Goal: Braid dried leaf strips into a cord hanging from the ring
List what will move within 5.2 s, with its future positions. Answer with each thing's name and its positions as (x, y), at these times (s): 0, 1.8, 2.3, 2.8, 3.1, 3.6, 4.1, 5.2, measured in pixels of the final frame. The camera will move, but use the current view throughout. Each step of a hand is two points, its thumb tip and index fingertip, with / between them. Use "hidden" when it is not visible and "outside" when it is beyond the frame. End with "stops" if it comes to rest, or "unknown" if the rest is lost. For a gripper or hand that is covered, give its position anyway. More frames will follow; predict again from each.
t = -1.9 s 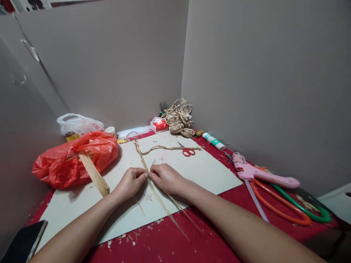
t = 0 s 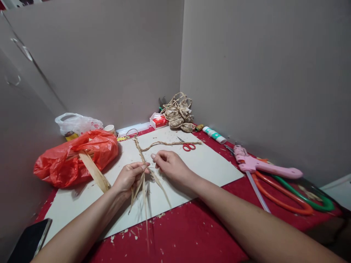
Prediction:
braided leaf cord with loose strands: (144, 161) (147, 164) (147, 167) (148, 168) (147, 168) (148, 168) (148, 166) (149, 170)
left hand: (148, 167)/(147, 171) (146, 171)/(148, 169) (150, 174)/(151, 180) (151, 173)/(149, 181) (150, 173)/(149, 181) (152, 172)/(144, 181) (153, 171)/(151, 178) (152, 192)/(151, 190)
right hand: (150, 158)/(155, 169) (148, 174)/(149, 177) (149, 175)/(153, 182) (153, 177)/(157, 184) (155, 174)/(160, 180) (152, 181)/(155, 190) (152, 166)/(157, 175) (148, 177)/(157, 180)

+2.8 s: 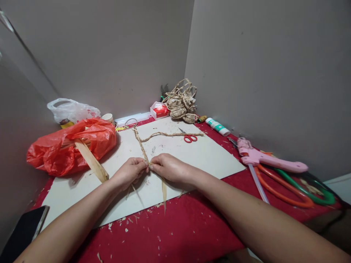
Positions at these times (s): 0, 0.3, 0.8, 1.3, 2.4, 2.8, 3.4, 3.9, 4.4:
left hand: (150, 163)/(147, 171) (149, 163)/(147, 171) (151, 163)/(142, 171) (153, 161)/(150, 169) (150, 182)/(149, 180) (144, 157)/(143, 158) (150, 163)/(145, 172) (151, 164)/(145, 172) (153, 163)/(146, 172)
right hand: (152, 168)/(155, 175) (154, 164)/(159, 171) (150, 171)/(153, 180) (151, 156)/(156, 166) (147, 167)/(156, 171) (149, 166)/(151, 170) (151, 169)/(155, 176) (154, 169)/(158, 175) (153, 184)/(160, 192)

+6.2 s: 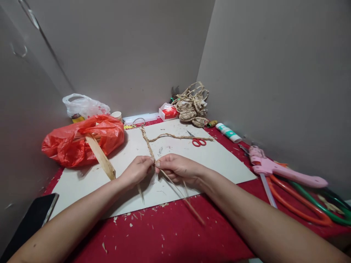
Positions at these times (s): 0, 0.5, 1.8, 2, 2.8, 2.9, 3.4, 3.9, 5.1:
braided leaf cord with loose strands: (152, 156) (151, 161) (143, 161) (142, 161) (138, 159) (138, 159) (138, 163) (140, 161) (142, 160)
wide dried leaf: (101, 157) (101, 157) (83, 167) (83, 159) (137, 174) (152, 190) (172, 232) (156, 221) (157, 248)
right hand: (155, 166)/(158, 173) (159, 168)/(166, 174) (80, 171)/(89, 169) (78, 166)/(85, 160) (128, 173)/(135, 167) (146, 188)/(152, 181) (177, 221)/(179, 222) (150, 185)/(158, 186) (152, 189)/(159, 199)

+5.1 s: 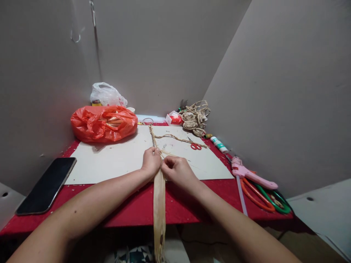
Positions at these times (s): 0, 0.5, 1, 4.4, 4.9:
wide dried leaf: (159, 205) (182, 203) (165, 206) (102, 148) (102, 148)
right hand: (162, 164)/(167, 171) (181, 152)/(181, 158) (280, 138)/(268, 135) (109, 128)/(109, 133) (111, 151)/(116, 150)

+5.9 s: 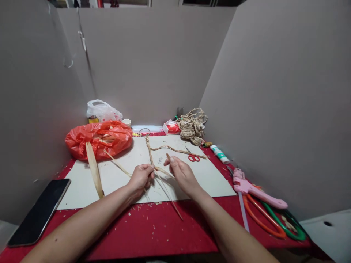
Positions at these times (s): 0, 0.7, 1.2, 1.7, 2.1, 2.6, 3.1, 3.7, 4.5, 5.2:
thin dried leaf strip: (177, 173) (171, 194) (163, 183) (169, 193) (171, 203) (172, 207) (175, 209) (175, 202) (169, 205) (174, 212)
left hand: (156, 165)/(154, 172) (158, 163)/(155, 172) (159, 162)/(156, 172) (159, 163)/(155, 173) (158, 164)/(155, 173) (161, 165)/(159, 172) (160, 163)/(160, 169) (161, 164)/(158, 169) (155, 171)/(154, 175) (162, 195)/(159, 202)
right hand: (171, 159)/(165, 166) (162, 170)/(161, 177) (160, 168)/(157, 174) (167, 162)/(164, 167) (159, 168)/(158, 174) (162, 168)/(162, 177) (161, 173)/(160, 179) (160, 161)/(161, 169) (155, 166)/(156, 176) (155, 172)/(158, 175)

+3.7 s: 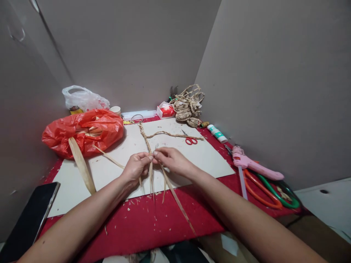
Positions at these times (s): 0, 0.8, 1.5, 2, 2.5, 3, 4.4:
thin dried leaf strip: (174, 194) (168, 198) (175, 204) (181, 200) (180, 188) (186, 195) (142, 203)
left hand: (156, 156)/(154, 161) (151, 164)/(150, 168) (160, 189)/(157, 196) (152, 164)/(154, 170) (155, 161)/(151, 168) (155, 163)/(151, 170) (156, 158)/(154, 168)
right hand: (154, 152)/(157, 160) (150, 158)/(153, 169) (151, 165)/(155, 168) (152, 164)/(155, 169) (155, 166)/(157, 174) (156, 165)/(156, 173) (150, 158)/(156, 171)

